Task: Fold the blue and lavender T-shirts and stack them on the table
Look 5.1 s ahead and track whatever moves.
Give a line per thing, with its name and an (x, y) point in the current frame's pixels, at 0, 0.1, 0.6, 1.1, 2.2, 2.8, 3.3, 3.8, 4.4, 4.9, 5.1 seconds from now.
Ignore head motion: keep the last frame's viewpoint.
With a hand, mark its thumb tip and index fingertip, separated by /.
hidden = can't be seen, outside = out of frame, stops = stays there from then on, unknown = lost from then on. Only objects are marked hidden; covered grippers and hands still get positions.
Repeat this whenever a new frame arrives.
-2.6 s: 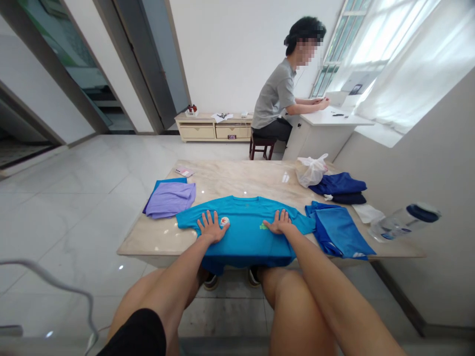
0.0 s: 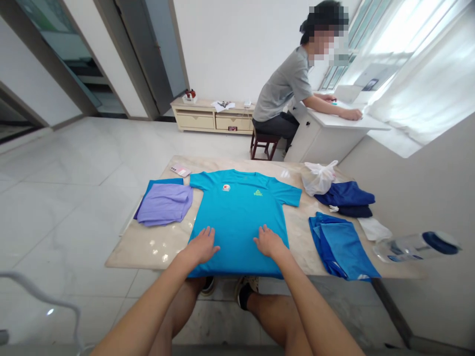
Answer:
left hand: (217, 247)/(215, 231) (216, 250)/(215, 232) (238, 263)/(234, 255) (275, 253)/(283, 250) (199, 351)/(207, 313) (158, 316)/(173, 297) (131, 328)/(150, 303) (190, 277)/(190, 260) (229, 233)/(229, 225) (223, 245)/(222, 241) (216, 239)/(215, 238)
right hand: (255, 239)/(259, 228) (255, 239)/(260, 227) (274, 235)/(274, 231) (277, 237)/(276, 232) (262, 332)/(258, 315) (289, 324)/(282, 310) (290, 331)/(285, 313) (288, 256)/(285, 251) (293, 223)/(300, 218) (287, 208)/(288, 206) (285, 204)/(290, 201)

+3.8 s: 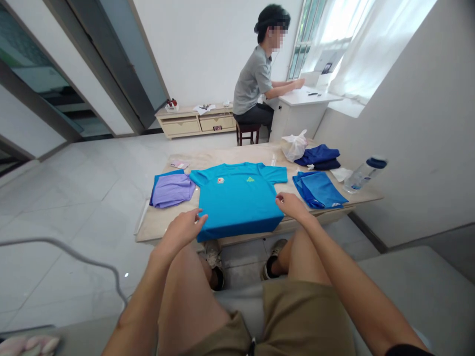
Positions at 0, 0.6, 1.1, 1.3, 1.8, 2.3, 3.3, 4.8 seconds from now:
turquoise blue T-shirt with logos: (238, 199) (238, 199) (237, 196) (237, 196) (231, 199) (233, 197) (236, 205) (242, 212)
left hand: (206, 217)/(203, 213) (229, 196)/(229, 192) (226, 203)/(225, 203) (220, 200)/(219, 202) (215, 202)/(214, 202) (227, 207)/(226, 196) (208, 196)/(201, 192) (220, 201)/(218, 202)
right hand: (277, 200)/(275, 199) (281, 185)/(286, 181) (273, 172)/(274, 172) (270, 169)/(274, 167) (240, 187)/(236, 182) (245, 192)/(245, 186) (248, 187)/(251, 189) (261, 194)/(262, 192)

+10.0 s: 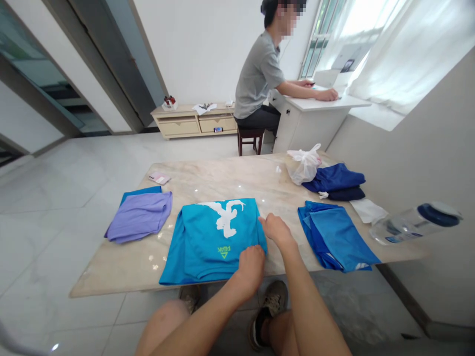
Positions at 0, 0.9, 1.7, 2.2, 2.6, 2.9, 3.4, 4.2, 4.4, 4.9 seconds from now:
turquoise blue T-shirt with logos: (215, 240) (191, 242) (196, 241) (192, 243) (193, 244) (190, 243) (194, 243) stops
left hand: (260, 259)/(259, 255) (160, 251)/(159, 260) (187, 244)/(182, 241) (186, 249)/(191, 245) (189, 259)/(198, 254) (185, 254)/(187, 253) (178, 256)/(177, 255) (178, 240)/(177, 243) (168, 240)/(169, 243) (175, 237)/(172, 245)
right hand: (260, 218)/(266, 222) (196, 209)/(197, 214) (213, 213)/(215, 216) (191, 214)/(198, 217) (196, 215)/(200, 215) (184, 211)/(184, 208) (207, 205)/(204, 205) (187, 233)/(185, 230) (179, 242)/(171, 238) (211, 231)/(218, 231)

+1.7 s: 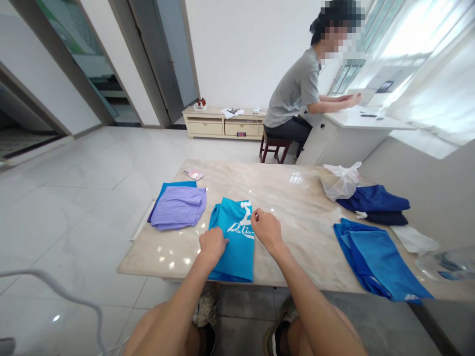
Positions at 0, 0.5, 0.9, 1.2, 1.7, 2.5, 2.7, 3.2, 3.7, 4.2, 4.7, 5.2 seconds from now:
turquoise blue T-shirt with logos: (233, 239) (229, 240) (227, 241) (227, 240) (230, 240) (228, 243) (225, 243) (226, 244) (229, 236) (241, 219) (238, 221) (239, 239)
left hand: (225, 241)/(218, 237) (228, 246)/(229, 243) (231, 256)/(236, 252) (228, 250)/(226, 249) (218, 250)/(216, 249) (214, 235)/(212, 238) (206, 234)/(204, 236) (210, 232)/(205, 239) (220, 221)/(216, 228) (224, 209)/(222, 209) (220, 210)/(220, 208) (223, 226)/(225, 224)
right hand: (254, 214)/(253, 218) (231, 212)/(234, 216) (232, 214)/(234, 214) (225, 208)/(223, 205) (247, 206)/(242, 206) (225, 229)/(221, 226) (217, 238)/(209, 232) (246, 232)/(251, 234) (246, 224)/(249, 228) (258, 207)/(264, 194) (263, 205)/(263, 207) (255, 225)/(253, 223)

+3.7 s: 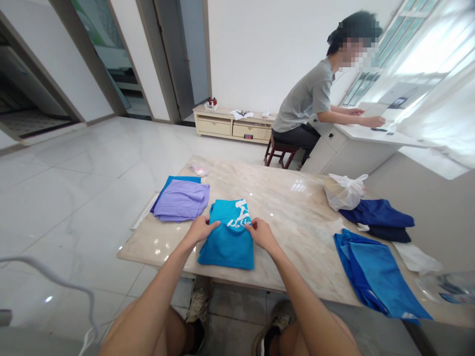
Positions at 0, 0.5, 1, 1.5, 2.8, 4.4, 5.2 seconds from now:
turquoise blue T-shirt with logos: (229, 233) (243, 217) (241, 220) (239, 238) (233, 241) (392, 258) (391, 274)
left hand: (222, 217)/(217, 224) (228, 206)/(225, 206) (224, 206)/(223, 205) (224, 222)/(227, 221) (225, 232)/(223, 231) (249, 221)/(247, 221) (208, 218)/(211, 212)
right hand: (246, 223)/(249, 227) (261, 207)/(267, 195) (267, 206)/(266, 208) (255, 226)/(253, 223) (245, 224)/(251, 234) (405, 270)/(414, 271) (246, 222)/(247, 213)

